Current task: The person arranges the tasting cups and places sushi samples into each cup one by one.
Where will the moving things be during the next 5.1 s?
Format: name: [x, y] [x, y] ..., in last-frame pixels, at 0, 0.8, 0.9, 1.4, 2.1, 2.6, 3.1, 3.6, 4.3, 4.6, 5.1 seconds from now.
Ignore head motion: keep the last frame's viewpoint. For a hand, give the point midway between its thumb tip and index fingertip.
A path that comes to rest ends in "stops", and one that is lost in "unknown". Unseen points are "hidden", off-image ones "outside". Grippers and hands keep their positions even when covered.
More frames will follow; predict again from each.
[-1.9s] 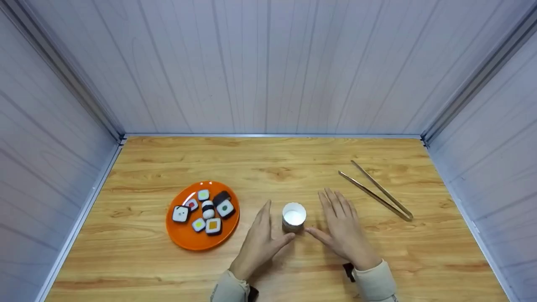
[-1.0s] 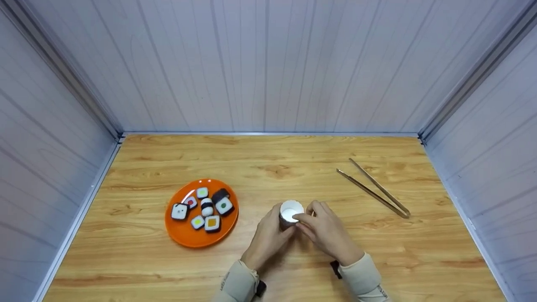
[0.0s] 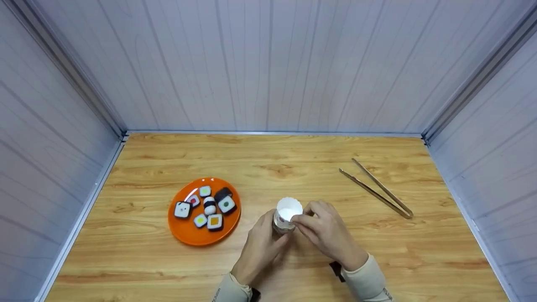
white paper cup with pinkish pattern: [289, 211] [264, 179] stops
white paper cup with green pattern: hidden [269, 225] [269, 225] [270, 223] [279, 221] [280, 220] [282, 215] [295, 176] [291, 181] stops
left hand: [280, 219] [269, 225] [267, 225] [268, 223] [276, 222] stops
right hand: [290, 221] [268, 185] [267, 186] [271, 185] [295, 222] [286, 231] [287, 223] [294, 186] [291, 187] [295, 188] [298, 221]

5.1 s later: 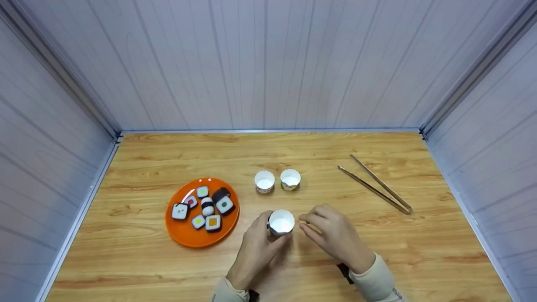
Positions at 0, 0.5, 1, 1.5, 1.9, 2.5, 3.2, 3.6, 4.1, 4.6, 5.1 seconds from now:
white paper cup with green pattern: [281, 222] [283, 222] [285, 220] [309, 188] [317, 175] stops
white paper cup with pinkish pattern: hidden hidden hidden [282, 225] [283, 224] [282, 224] [282, 224] [282, 223] [284, 222] [314, 188] [340, 173]
right hand: [297, 221] [282, 232] [285, 231] [308, 198] [314, 181] [310, 182] [312, 218] [297, 227] [286, 233] [315, 199] [338, 180]

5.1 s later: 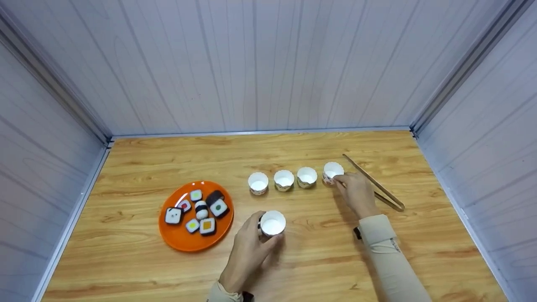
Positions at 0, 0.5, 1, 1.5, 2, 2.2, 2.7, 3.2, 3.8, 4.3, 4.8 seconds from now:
white paper cup with pale pattern: [272, 224] [272, 224] [272, 224] [274, 225] [271, 226] [269, 227] [272, 216] [263, 213] stops
white paper cup with pinkish pattern: hidden hidden hidden hidden hidden hidden [251, 238] [241, 241] [245, 239] [254, 237] [264, 238]
left hand: [271, 222] [270, 221] [271, 222] [273, 223] [268, 225] [267, 225] [251, 235] [239, 238] [244, 237] [254, 235] [263, 235]
right hand: [331, 179] [330, 180] [328, 192] [308, 218] [276, 233] [274, 235] [277, 225] [265, 221] [265, 220] [288, 228] [274, 240]

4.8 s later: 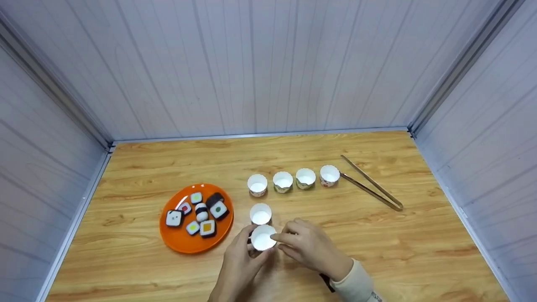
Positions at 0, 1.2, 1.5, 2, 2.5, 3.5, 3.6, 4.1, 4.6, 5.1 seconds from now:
white paper cup with pinkish pattern: [263, 238] [269, 230] [279, 215] [289, 207] [288, 212] stops
white paper cup with green pattern: hidden hidden [266, 235] [266, 235] [266, 235] [272, 236] [272, 236] [274, 235] [275, 232] [310, 204]
right hand: [272, 240] [274, 240] [284, 225] [291, 215] [290, 219] [276, 244] [276, 244] [280, 244] [281, 242] [312, 214]

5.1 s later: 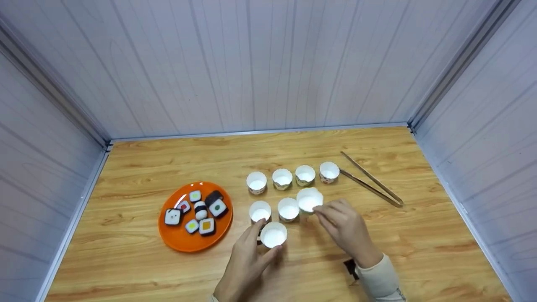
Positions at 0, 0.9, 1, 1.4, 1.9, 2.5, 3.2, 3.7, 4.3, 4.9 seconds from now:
white paper cup with pale pattern: [274, 235] [273, 235] [273, 235] [275, 235] [280, 236] [292, 226] [340, 196] [338, 200] stops
left hand: [270, 231] [271, 230] [271, 230] [272, 230] [277, 231] [278, 231] [277, 231] [277, 231] [275, 230] [227, 217]
right hand: [311, 211] [315, 210] [315, 211] [310, 223] [290, 238] [298, 235] [341, 205] [339, 208] [341, 217] [344, 217]

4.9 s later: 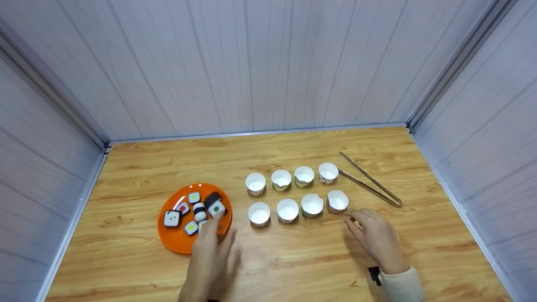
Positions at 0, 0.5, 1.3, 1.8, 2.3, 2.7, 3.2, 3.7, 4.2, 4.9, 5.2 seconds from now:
metal tongs: [368, 181] [368, 181] [368, 181] [368, 180] [368, 174] [354, 169] [318, 181] [278, 204] [254, 217] stops
left hand: [226, 218] [166, 232] [167, 240] stops
right hand: [343, 217] [355, 210] [368, 184] [366, 183] [370, 178] [356, 172] [320, 184] [279, 204] [253, 216] [248, 217] [249, 218]

